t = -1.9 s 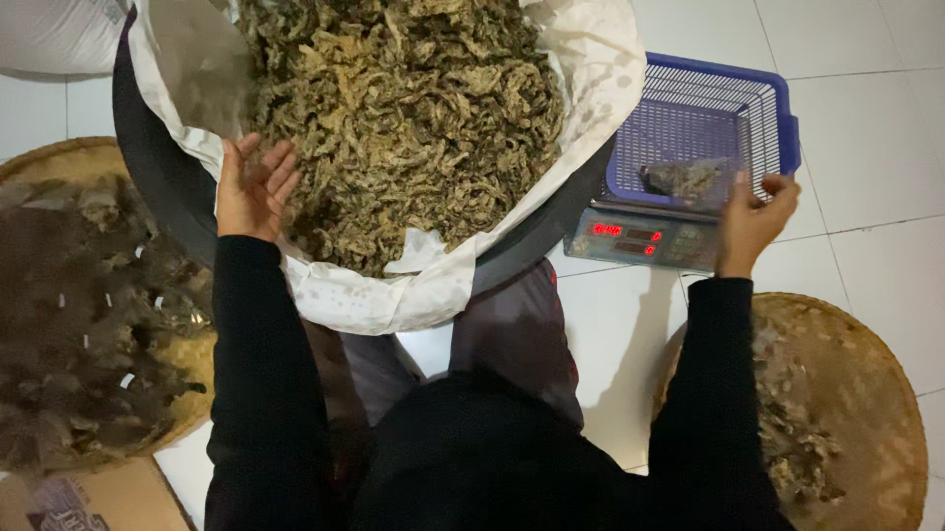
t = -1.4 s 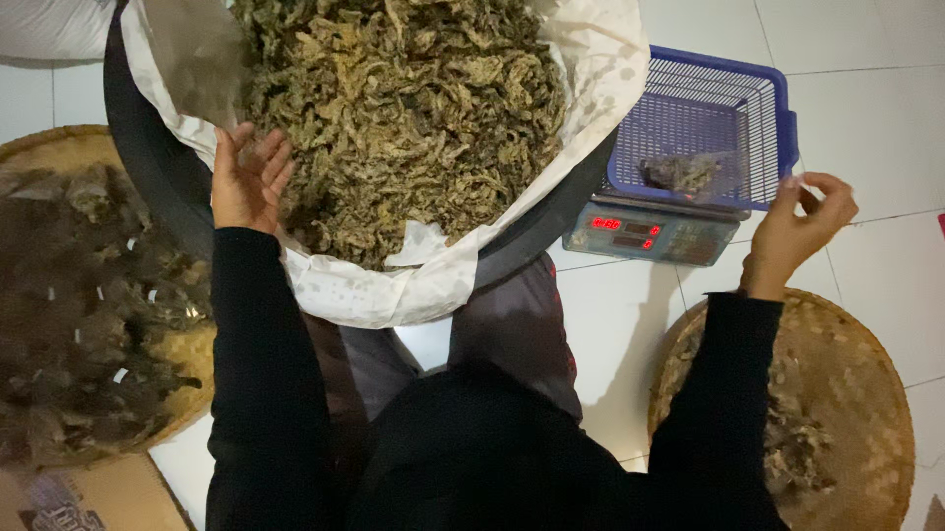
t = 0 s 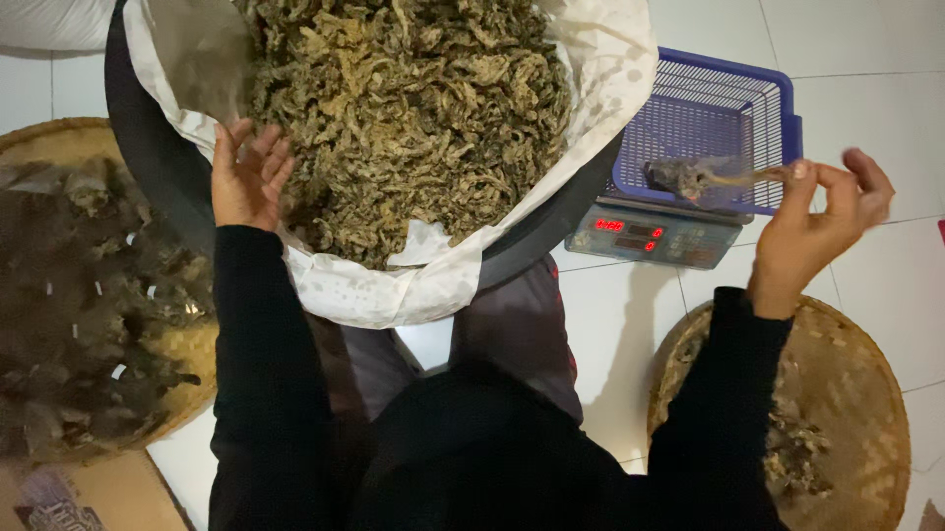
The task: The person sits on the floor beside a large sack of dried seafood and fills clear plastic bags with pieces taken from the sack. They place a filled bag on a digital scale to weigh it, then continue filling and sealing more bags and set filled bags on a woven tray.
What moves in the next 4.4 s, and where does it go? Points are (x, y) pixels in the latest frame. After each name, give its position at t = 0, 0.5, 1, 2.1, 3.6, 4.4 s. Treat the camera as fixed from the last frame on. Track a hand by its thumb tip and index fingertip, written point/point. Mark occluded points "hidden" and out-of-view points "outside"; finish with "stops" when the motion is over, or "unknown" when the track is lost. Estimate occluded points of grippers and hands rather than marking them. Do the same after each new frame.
right hand: (795, 180)/(788, 184) (680, 143)/(689, 99) (735, 189)/(743, 183) (699, 182)/(704, 182) (730, 179)/(747, 178) (547, 250)/(553, 224)

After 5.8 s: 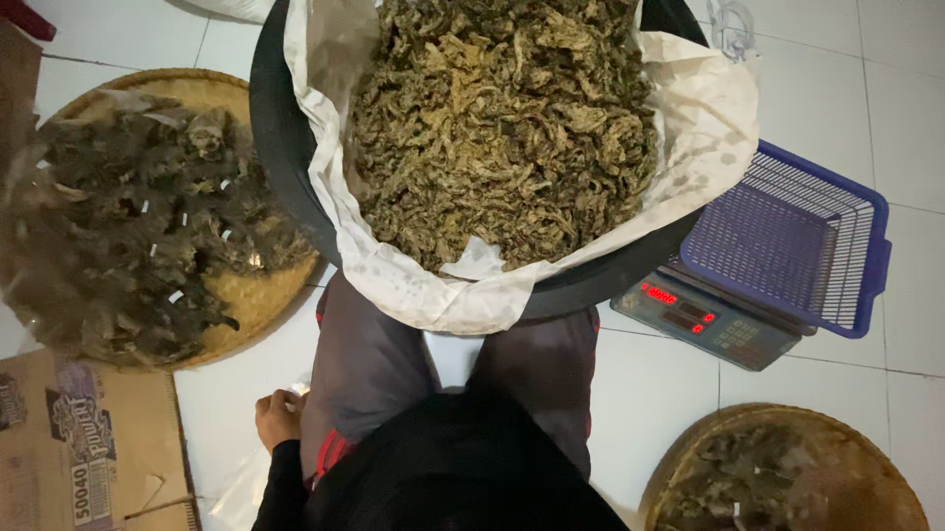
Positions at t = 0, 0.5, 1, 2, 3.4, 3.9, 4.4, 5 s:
empty clear plastic bag with small white label: hidden (300, 393) (289, 189) (485, 215) (439, 143) (407, 166) (405, 136) (482, 115)
left hand: (307, 382)/(293, 386) (287, 387)/(285, 379) (226, 192)/(208, 180) (474, 175)/(484, 187) (369, 138)/(433, 130) (360, 147)/(402, 174) (377, 139)/(410, 122) (474, 185)/(465, 155)
right hand: (908, 387)/(900, 391) (901, 376)/(898, 376) (886, 251)/(891, 245) (528, 125)/(517, 116) (502, 149)/(476, 119) (428, 204)/(395, 179) (429, 195)/(398, 161) (482, 153)/(488, 106)

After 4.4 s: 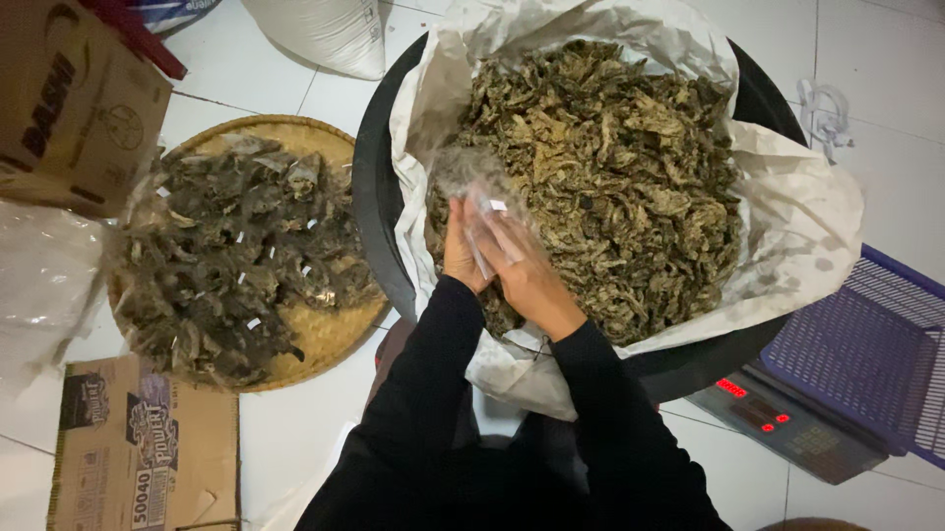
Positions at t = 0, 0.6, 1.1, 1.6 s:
empty clear plastic bag with small white label: (484, 201) (560, 185) (561, 197) (508, 212)
left hand: (458, 201)/(489, 183) (544, 251)/(539, 221) (563, 278)/(557, 274) (500, 202)/(506, 196)
right hand: (500, 260)/(476, 226) (556, 221)/(569, 179) (571, 204)/(584, 173) (514, 237)/(518, 192)

